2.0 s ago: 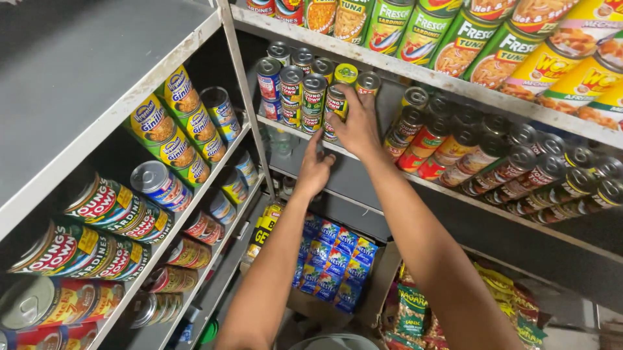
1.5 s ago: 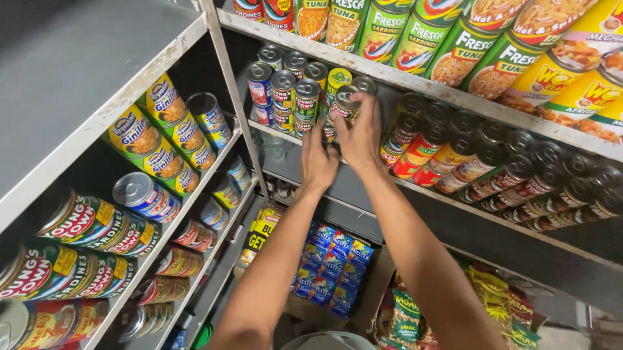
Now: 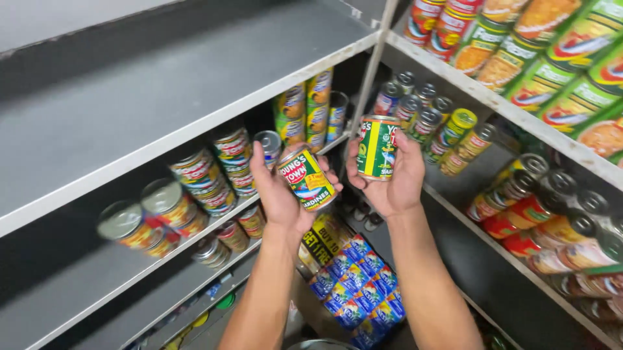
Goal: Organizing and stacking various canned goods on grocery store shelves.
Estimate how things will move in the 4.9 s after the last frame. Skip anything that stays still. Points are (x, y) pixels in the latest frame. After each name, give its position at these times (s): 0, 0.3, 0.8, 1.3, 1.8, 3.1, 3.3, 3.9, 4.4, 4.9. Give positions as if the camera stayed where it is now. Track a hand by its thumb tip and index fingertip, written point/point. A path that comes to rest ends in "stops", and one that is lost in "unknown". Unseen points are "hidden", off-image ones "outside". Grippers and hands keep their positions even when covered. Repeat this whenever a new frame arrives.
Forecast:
green Young's Town sardine can: (377, 148) (279, 148) outside outside outside outside outside outside outside outside
green Young's Town sardine can: (307, 178) (218, 210) (71, 277) outside outside outside outside outside outside outside
left hand: (257, 144)/(307, 147) (202, 206)/(198, 176) (61, 283)/(42, 240) outside outside outside outside outside outside outside
right hand: (400, 131)/(365, 128) (279, 147)/(258, 119) outside outside outside outside outside outside outside outside

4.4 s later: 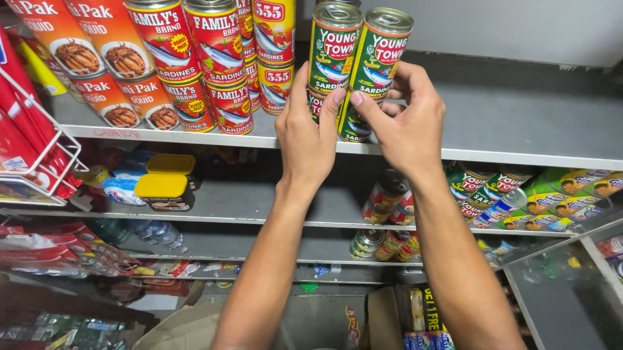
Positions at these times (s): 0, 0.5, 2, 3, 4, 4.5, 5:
green Young's Town sardine can: (381, 52) (384, 49) (351, 20) stops
green Young's Town sardine can: (357, 119) (361, 115) (366, 109) hidden hidden hidden hidden
left hand: (340, 89)/(312, 61) (338, 90)/(310, 64) (347, 116)/(304, 75) outside outside outside outside
right hand: (356, 95)/(379, 66) (357, 103)/(376, 76) (356, 119)/(380, 83) outside outside outside outside

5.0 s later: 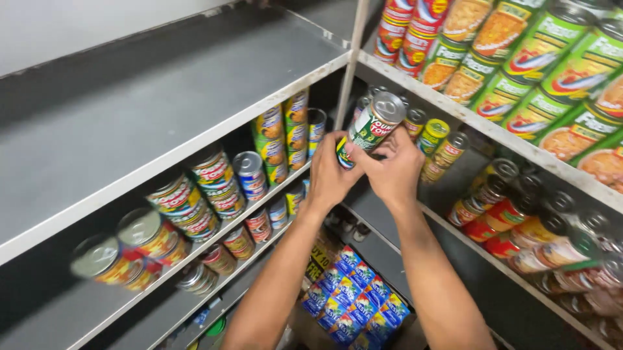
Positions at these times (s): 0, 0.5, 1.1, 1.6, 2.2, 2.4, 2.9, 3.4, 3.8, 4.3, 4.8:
green Young's Town sardine can: (377, 121) (102, 150) hidden outside hidden hidden outside hidden hidden hidden hidden
green Young's Town sardine can: (349, 152) (141, 201) outside outside outside outside outside outside outside outside outside
left hand: (365, 158)/(344, 135) (189, 184)/(135, 165) outside outside outside outside outside outside outside outside outside
right hand: (351, 145)/(369, 123) (133, 191)/(145, 147) outside outside outside outside outside outside outside outside outside

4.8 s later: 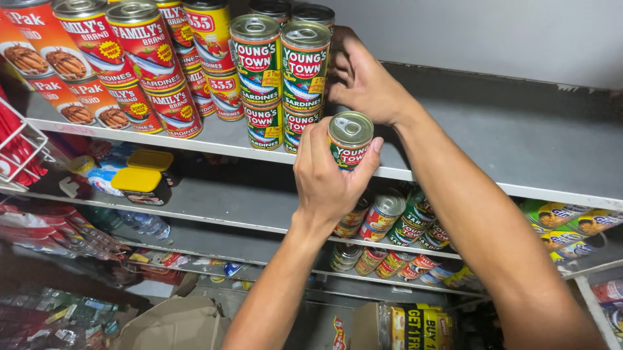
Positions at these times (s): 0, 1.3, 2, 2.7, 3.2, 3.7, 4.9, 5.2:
green Young's Town sardine can: (349, 141) (373, 132) (357, 104) (354, 100) (352, 99) (339, 98) stops
left hand: (377, 143)/(336, 117) (401, 159)/(346, 102) (305, 108)/(239, 76) (320, 108)/(245, 67) (318, 109)/(245, 69) (334, 172)/(274, 139) outside outside
right hand: (328, 95)/(318, 31) (387, 136)/(374, 96) (354, 122)/(356, 70) (343, 117)/(356, 74) (343, 116)/(356, 75) (398, 111)/(421, 81) outside outside

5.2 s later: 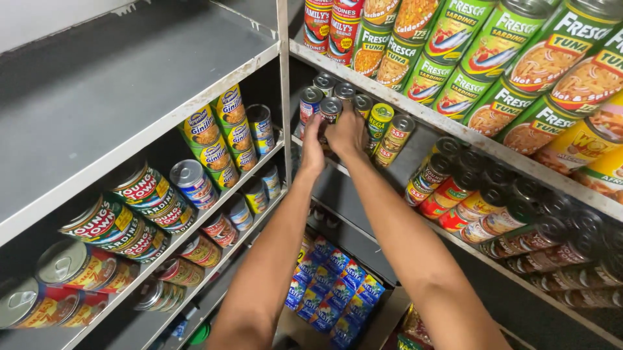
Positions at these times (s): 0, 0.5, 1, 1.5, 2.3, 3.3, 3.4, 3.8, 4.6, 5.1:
green Young's Town sardine can: (330, 113) (318, 116) (91, 154) outside outside outside stops
left hand: (315, 117)/(317, 110) (308, 153)/(294, 114) (127, 198)/(51, 181) outside unknown
right hand: (326, 123)/(342, 99) (309, 125)/(337, 98) (99, 182)/(93, 104) outside outside outside outside outside outside outside

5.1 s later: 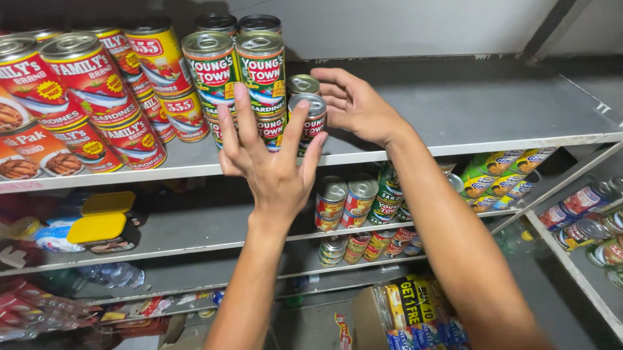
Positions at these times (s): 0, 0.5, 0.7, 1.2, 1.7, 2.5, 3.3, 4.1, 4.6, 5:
green Young's Town sardine can: (582, 233) (582, 233) (582, 233) (582, 233) (586, 227) (554, 160) (329, 46) (275, 49) (278, 47) (280, 43)
left hand: (323, 136)/(309, 106) (485, 202)/(457, 194) (553, 216)/(541, 204) (572, 240)/(569, 212) (576, 245)/(569, 216) (572, 194)/(565, 141) (314, 137)/(308, 116) (278, 133)/(272, 105) (280, 127)/(274, 98) (280, 129)/(277, 96)
right hand: (320, 122)/(308, 77) (468, 165)/(474, 155) (529, 187)/(531, 177) (593, 239)/outside (589, 232)/(613, 227) (580, 162)/(622, 137) (332, 65)/outside (267, 56)/(267, 11) (273, 56)/(272, 21) (277, 58)/(274, 25)

